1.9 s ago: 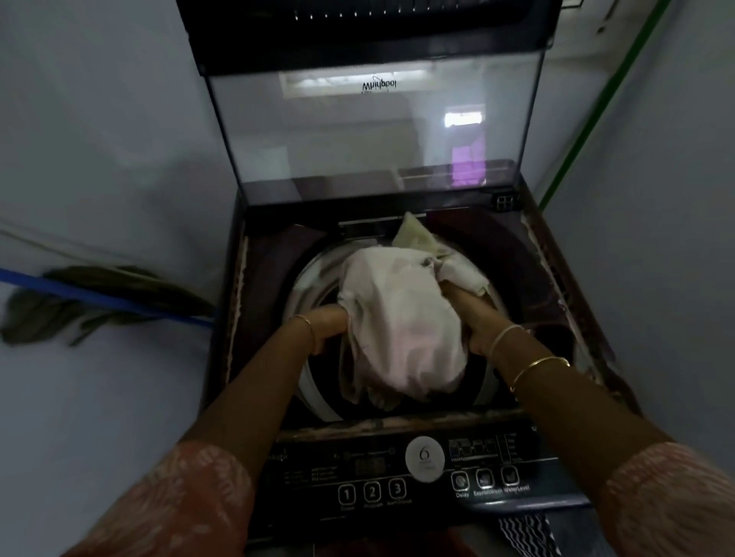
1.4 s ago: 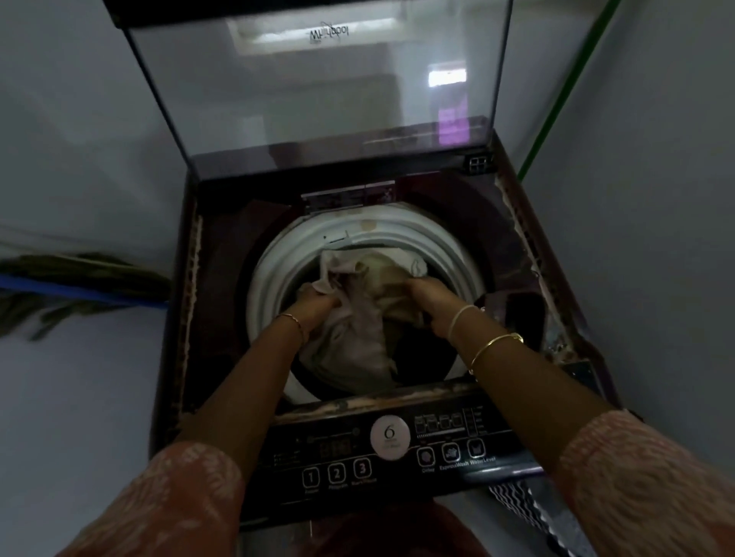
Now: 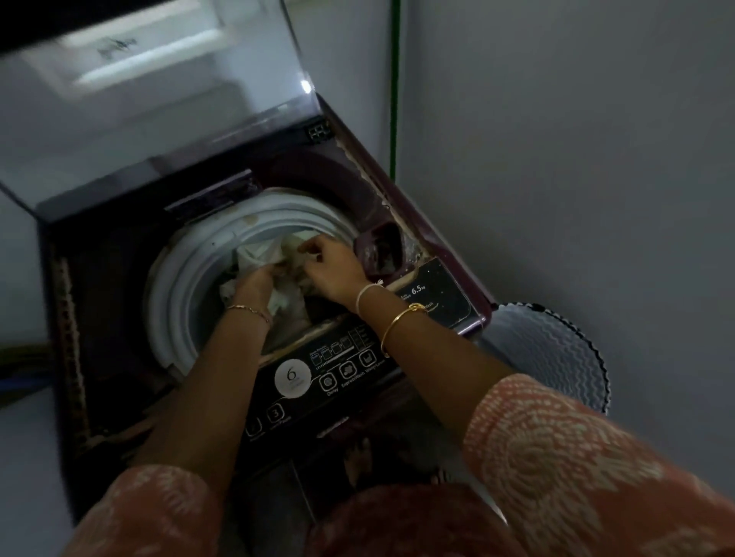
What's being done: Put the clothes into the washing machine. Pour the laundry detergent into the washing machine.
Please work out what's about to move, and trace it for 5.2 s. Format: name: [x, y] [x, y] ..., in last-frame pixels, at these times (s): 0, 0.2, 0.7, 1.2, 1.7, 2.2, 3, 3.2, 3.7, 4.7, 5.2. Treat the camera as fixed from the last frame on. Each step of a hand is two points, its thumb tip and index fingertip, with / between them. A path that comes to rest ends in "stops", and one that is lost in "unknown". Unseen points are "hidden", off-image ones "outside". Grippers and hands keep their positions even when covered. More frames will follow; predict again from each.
bundle of light-colored clothes: [281, 276] [276, 280] [260, 291] stops
left hand: [285, 267]/[284, 272] [274, 284]/[270, 286] [297, 341]/[292, 331] [141, 535]/[79, 525] outside outside outside outside outside unknown
right hand: [306, 262]/[304, 255] [305, 285]/[303, 269] [326, 317]/[320, 306] [167, 474]/[144, 444] outside outside outside outside outside outside outside

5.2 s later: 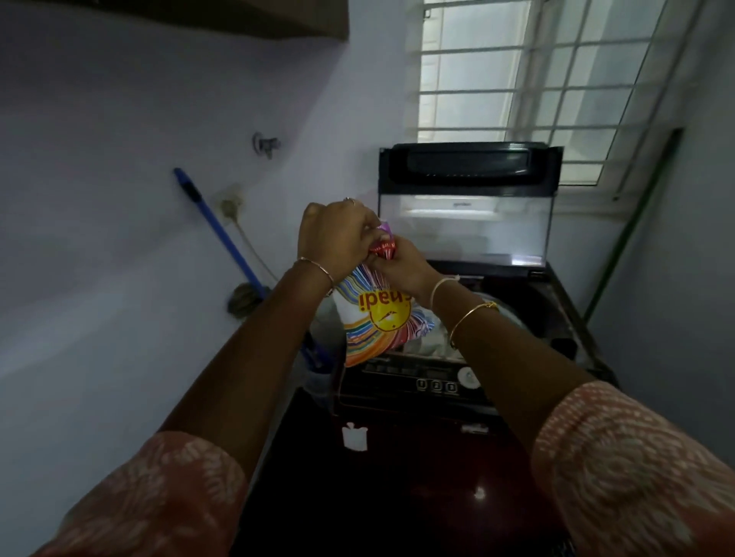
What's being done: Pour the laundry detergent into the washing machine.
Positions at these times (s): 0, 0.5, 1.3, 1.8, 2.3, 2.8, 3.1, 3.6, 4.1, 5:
colorful Ghadi detergent packet: [382, 301] [497, 316] [549, 329] [548, 325] [546, 321] [553, 310] [557, 306] [555, 309] [556, 308] [538, 309]
left hand: [380, 222]/[376, 221] [506, 246]/[497, 242] [571, 278]/[553, 268] [542, 265]/[533, 266] [550, 249]/[538, 250] [546, 258]/[541, 261] [528, 299]/[508, 266] [528, 274]/[527, 277] [533, 267]/[537, 271] [507, 265]/[516, 276]
right hand: [363, 257]/[364, 251] [478, 278]/[473, 267] [561, 297]/[559, 288] [577, 264]/[577, 269] [567, 264]/[565, 270] [561, 265]/[561, 270] [568, 266]/[567, 272] [574, 266]/[565, 269] [612, 273]/[596, 274] [594, 262]/[578, 271]

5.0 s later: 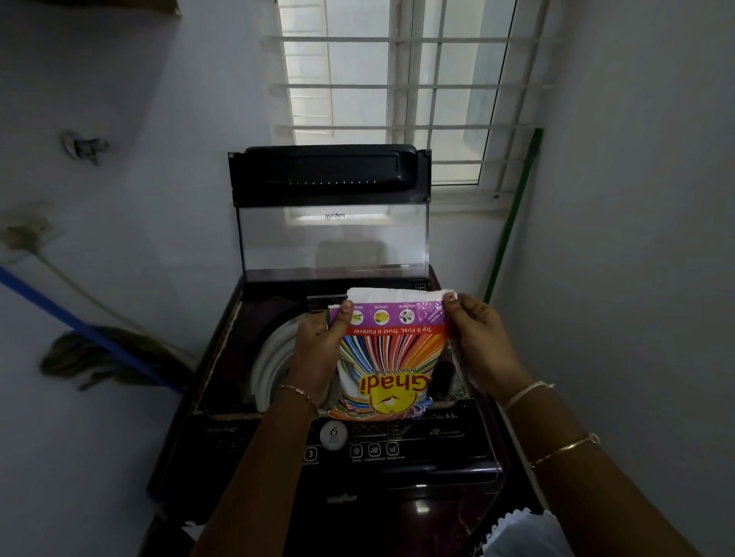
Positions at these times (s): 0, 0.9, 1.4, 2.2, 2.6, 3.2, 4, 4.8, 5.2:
colorful Ghadi detergent packet: [388, 356] [384, 362] [364, 331] [342, 306] [362, 333] [369, 349] [377, 350] [381, 339] [381, 334]
left hand: [351, 304]/[364, 316] [316, 304]/[357, 318] [324, 328]/[343, 338] [319, 316]/[348, 321] [336, 337]/[347, 342] [347, 349]/[338, 347] [355, 348]/[341, 341] [359, 331]/[346, 320] [360, 325]/[347, 314]
right hand: [442, 295]/[431, 302] [376, 298]/[383, 301] [348, 246]/[352, 243] [371, 264]/[363, 252] [417, 298]/[405, 300] [426, 350]/[429, 335] [430, 352]/[434, 343] [432, 348]/[438, 338] [432, 345]/[438, 336]

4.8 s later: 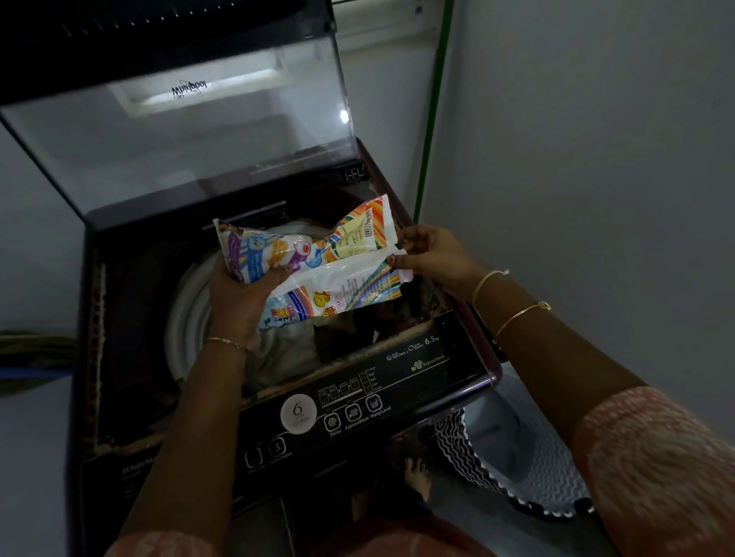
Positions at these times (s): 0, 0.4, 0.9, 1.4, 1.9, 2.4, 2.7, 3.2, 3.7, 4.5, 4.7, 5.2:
colorful Ghadi detergent packet: [322, 269] [320, 262] [319, 254] [320, 254] [318, 254] [310, 261] [308, 264] [311, 247] [263, 230] [117, 349] outside outside
left hand: [288, 268]/[266, 255] [287, 261]/[264, 246] [290, 254]/[266, 235] [289, 252]/[267, 234] [286, 250]/[267, 231] [269, 263]/[263, 254] [262, 271]/[279, 271] [270, 258]/[299, 249] [220, 213]/[265, 220] [29, 307]/outside outside unknown
right hand: [390, 262]/[394, 245] [390, 258]/[393, 243] [392, 252]/[397, 235] [393, 256]/[397, 241] [388, 255]/[396, 239] [372, 244]/[379, 228] [354, 228]/[363, 212] [314, 180]/[323, 177] [243, 165]/[247, 163] outside outside outside

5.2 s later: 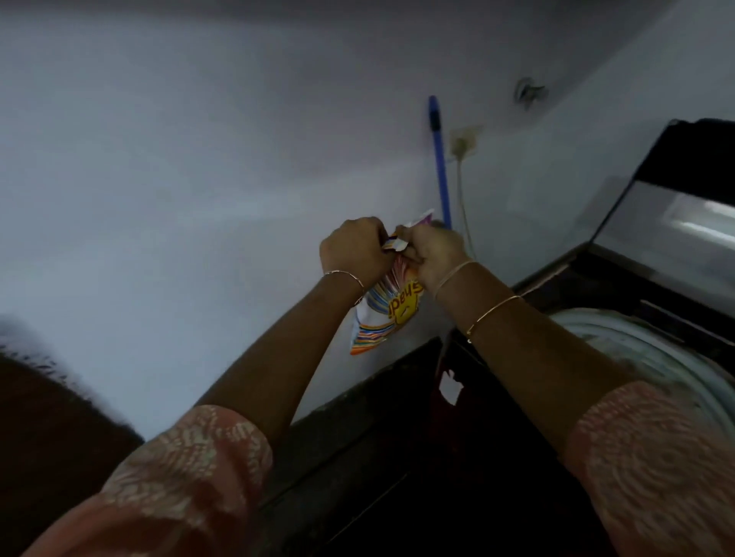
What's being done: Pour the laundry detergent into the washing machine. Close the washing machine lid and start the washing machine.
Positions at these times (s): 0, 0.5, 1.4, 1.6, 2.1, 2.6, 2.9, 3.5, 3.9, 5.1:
colorful Ghadi detergent packet: [388, 293] [325, 325] [348, 366] [353, 369] [351, 381] [345, 371] [346, 359] hidden hidden hidden
left hand: [394, 241]/[384, 239] [319, 288]/[322, 285] [346, 360]/[341, 363] [352, 367]/[349, 368] [341, 379]/[340, 380] [335, 369]/[331, 366] [339, 361]/[336, 357] [386, 310]/[390, 304] [500, 285]/[504, 277] outside
right hand: [393, 234]/[398, 237] [328, 287]/[330, 285] [352, 364]/[352, 361] [356, 372]/[355, 370] [359, 392]/[359, 393] [354, 379]/[354, 380] [360, 366]/[359, 360] [401, 314]/[406, 306] [527, 278]/[525, 268] outside

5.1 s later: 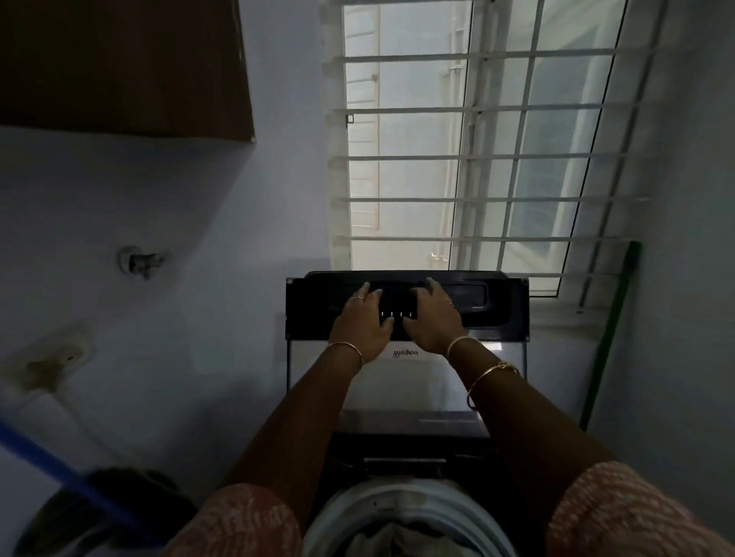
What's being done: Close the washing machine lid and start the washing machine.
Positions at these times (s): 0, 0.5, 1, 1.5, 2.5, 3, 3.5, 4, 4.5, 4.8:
glass washing machine lid with black handle: [405, 353] [405, 353] [405, 354] [410, 359] [434, 457] [430, 507] outside outside stops
left hand: [391, 316]/[379, 286] [391, 282]/[382, 261] [395, 284]/[383, 264] [395, 290]/[384, 266] [429, 440]/[392, 438] outside/[386, 515] outside outside outside outside
right hand: [401, 319]/[412, 291] [399, 281]/[412, 263] [400, 285]/[412, 266] [415, 290]/[418, 278] [457, 456]/[456, 439] outside/[448, 519] outside outside outside outside

